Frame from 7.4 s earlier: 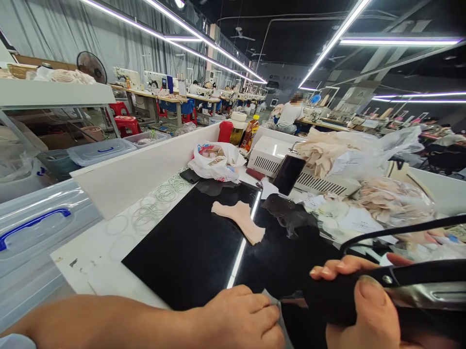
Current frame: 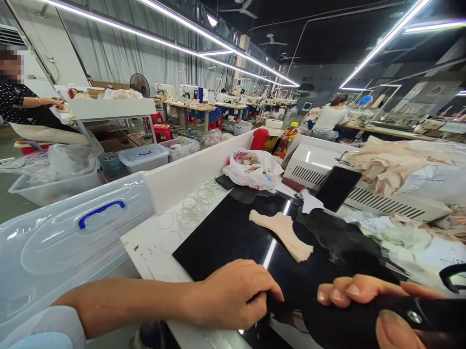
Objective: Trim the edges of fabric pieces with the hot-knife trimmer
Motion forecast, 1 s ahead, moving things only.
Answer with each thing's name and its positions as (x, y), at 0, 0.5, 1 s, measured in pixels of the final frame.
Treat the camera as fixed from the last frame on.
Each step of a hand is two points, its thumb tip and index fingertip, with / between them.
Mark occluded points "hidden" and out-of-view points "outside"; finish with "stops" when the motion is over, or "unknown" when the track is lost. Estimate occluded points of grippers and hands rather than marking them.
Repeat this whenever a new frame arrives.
sheer mesh fabric piece: (290, 334) (293, 337) outside
left hand: (266, 299)/(283, 304) (261, 305)/(283, 320) (299, 333)/(319, 328)

